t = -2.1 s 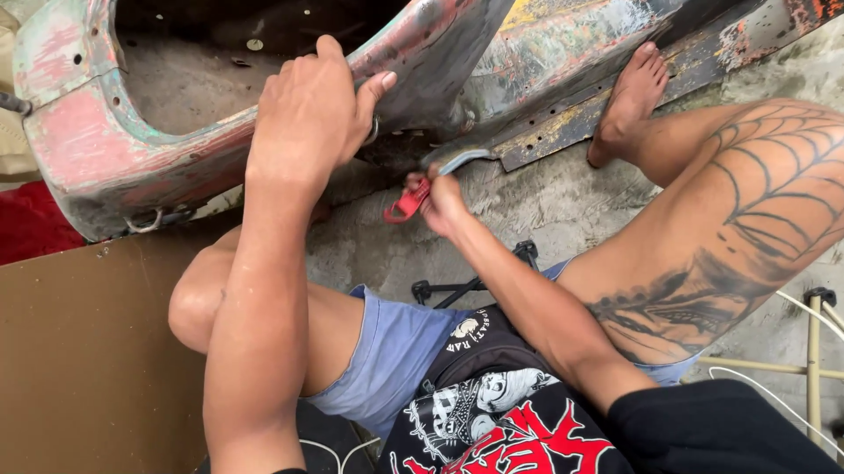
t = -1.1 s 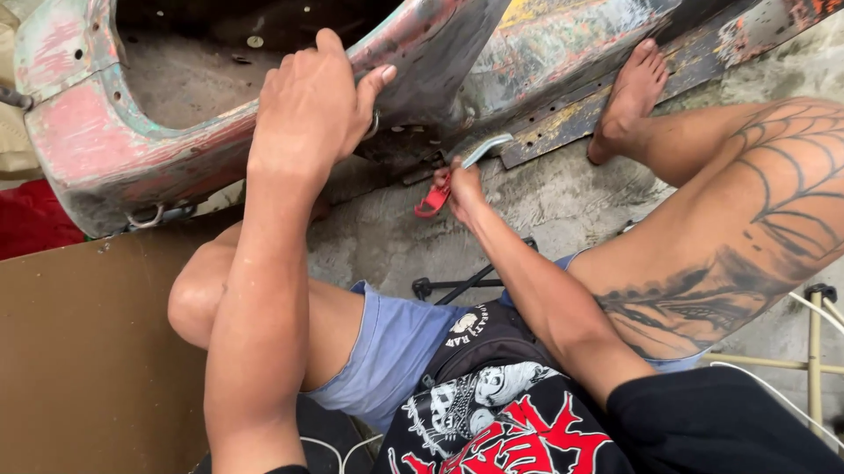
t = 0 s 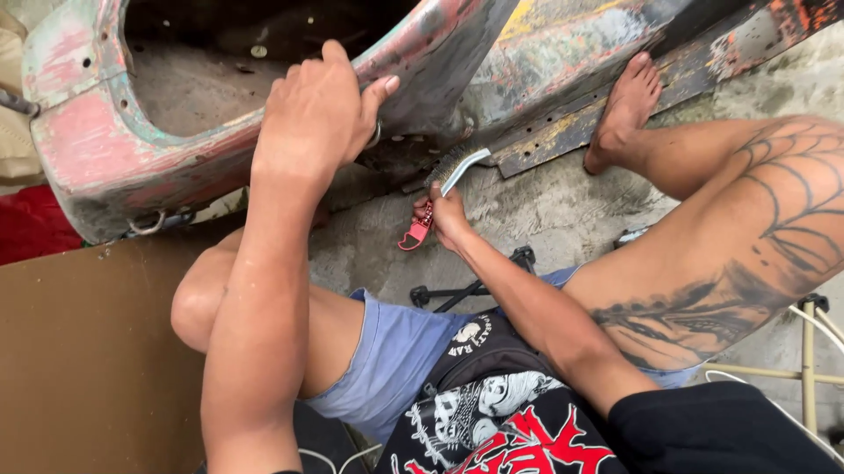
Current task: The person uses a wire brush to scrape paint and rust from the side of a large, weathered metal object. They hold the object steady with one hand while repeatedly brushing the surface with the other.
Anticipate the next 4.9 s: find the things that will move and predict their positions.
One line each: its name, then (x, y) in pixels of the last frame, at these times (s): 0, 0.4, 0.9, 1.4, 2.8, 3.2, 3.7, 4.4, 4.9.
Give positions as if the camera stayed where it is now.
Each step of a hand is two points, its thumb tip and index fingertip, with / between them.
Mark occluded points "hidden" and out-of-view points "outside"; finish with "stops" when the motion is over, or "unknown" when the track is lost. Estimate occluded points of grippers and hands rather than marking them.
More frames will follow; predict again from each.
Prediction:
red-handled wire brush: (439, 194) (454, 175) (462, 163) (510, 156) (464, 177) (483, 161) (474, 185) (496, 164) (506, 157)
left hand: (388, 78)/(339, 85) (387, 76)/(335, 81) (388, 75)/(336, 80) (402, 67)/(343, 49) (422, 31)/(360, 64) (416, 30)/(357, 67) (416, 32)/(357, 71) stops
right hand: (441, 173)/(436, 184) (450, 165)/(445, 176) (456, 156)/(452, 163) (512, 148)/(500, 154) (471, 160)/(467, 166) (482, 152)/(481, 155) (479, 165)/(476, 167) (495, 152)/(493, 154) (506, 144)/(502, 149)

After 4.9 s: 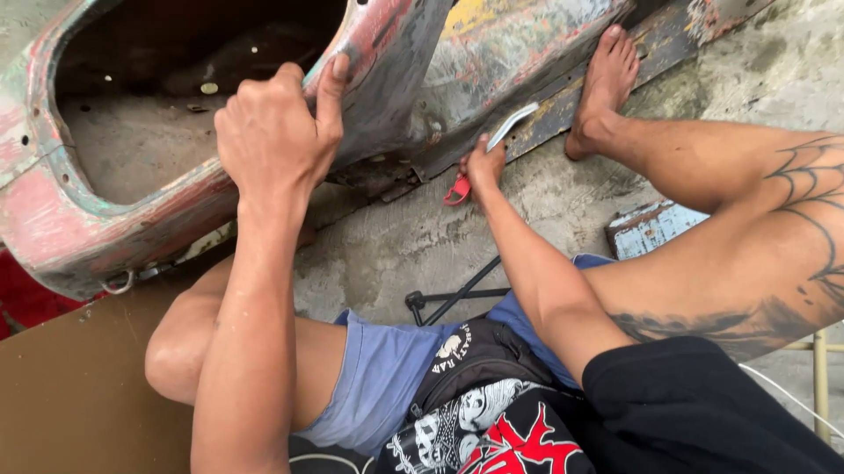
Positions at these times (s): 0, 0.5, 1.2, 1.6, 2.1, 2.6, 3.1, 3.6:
red-handled wire brush: (485, 149) (480, 158) (503, 133) (526, 110) (513, 123) (480, 153) (468, 166) (460, 169)
right hand: (483, 136)/(480, 141) (481, 141)/(481, 144) (503, 118)/(498, 122) (520, 100)/(515, 108) (514, 111)/(512, 117) (489, 131)/(492, 135) (468, 151)/(467, 155) (458, 155)/(457, 157)

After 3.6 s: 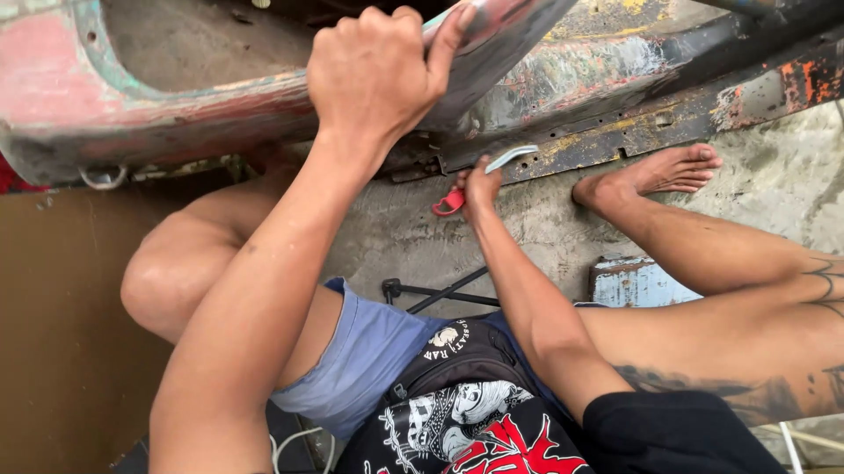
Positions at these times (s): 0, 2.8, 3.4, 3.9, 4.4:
red-handled wire brush: (481, 172) (480, 173) (499, 164) (495, 176) (492, 169)

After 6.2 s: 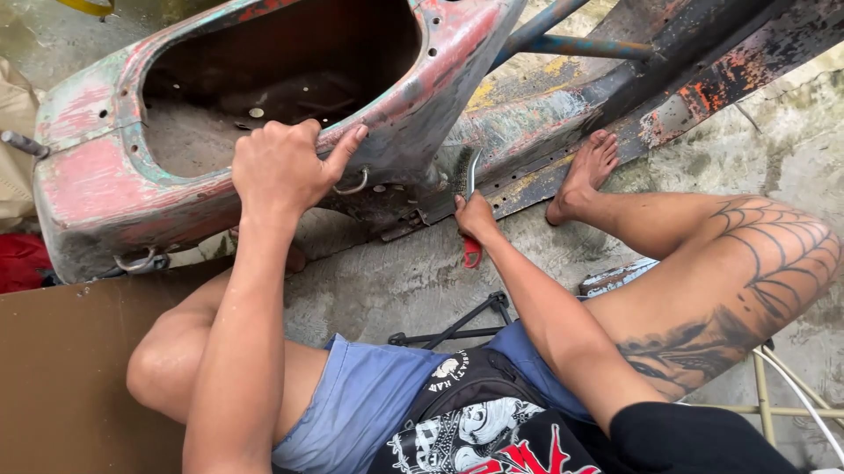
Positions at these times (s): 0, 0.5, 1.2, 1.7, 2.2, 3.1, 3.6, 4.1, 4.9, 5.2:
red-handled wire brush: (470, 207) (462, 223) (467, 211) (462, 212) (454, 224) (472, 220) (485, 191) (478, 196) stops
right hand: (457, 196)/(467, 202) (447, 214)/(456, 221) (457, 201)/(464, 206) (452, 204)/(459, 211) (450, 212)/(451, 221) (453, 218)/(464, 225) (463, 184)/(486, 206) (454, 199)/(477, 208) stops

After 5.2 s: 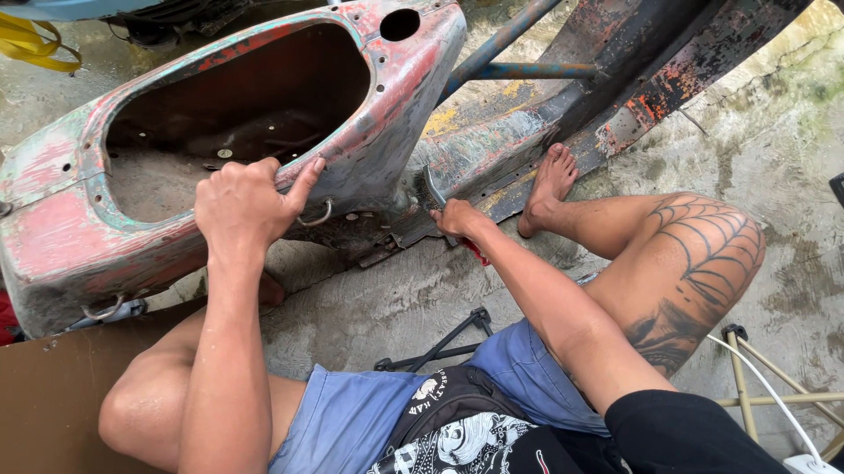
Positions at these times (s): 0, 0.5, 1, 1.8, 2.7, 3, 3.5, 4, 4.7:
red-handled wire brush: (451, 216) (461, 212) (442, 209) (446, 206) (444, 222) (441, 231) (433, 230) (440, 228) (427, 245)
right hand: (428, 216)/(450, 225) (447, 211)/(457, 210) (433, 220)/(438, 216) (439, 211)/(448, 210) (446, 228)/(449, 214) (433, 248)/(444, 224) (428, 240)/(435, 226) (438, 240)/(442, 230) (420, 260)/(433, 229)

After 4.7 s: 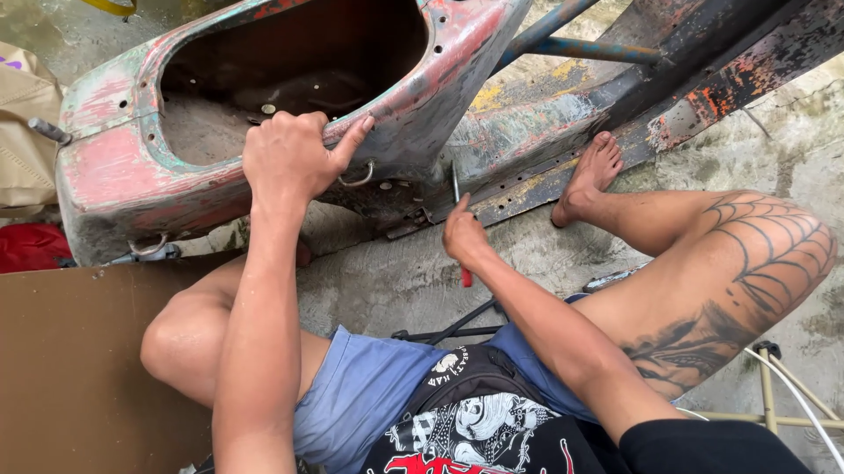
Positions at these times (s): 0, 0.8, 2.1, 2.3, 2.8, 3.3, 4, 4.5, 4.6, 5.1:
right hand: (451, 237)/(468, 207) (446, 241)/(448, 186) (443, 242)/(449, 186) (452, 241)/(459, 186) (454, 243)/(461, 184) (445, 229)/(455, 176) (457, 251)/(474, 178) (443, 223)/(459, 181) (459, 221)/(482, 181) (460, 207)/(472, 206)

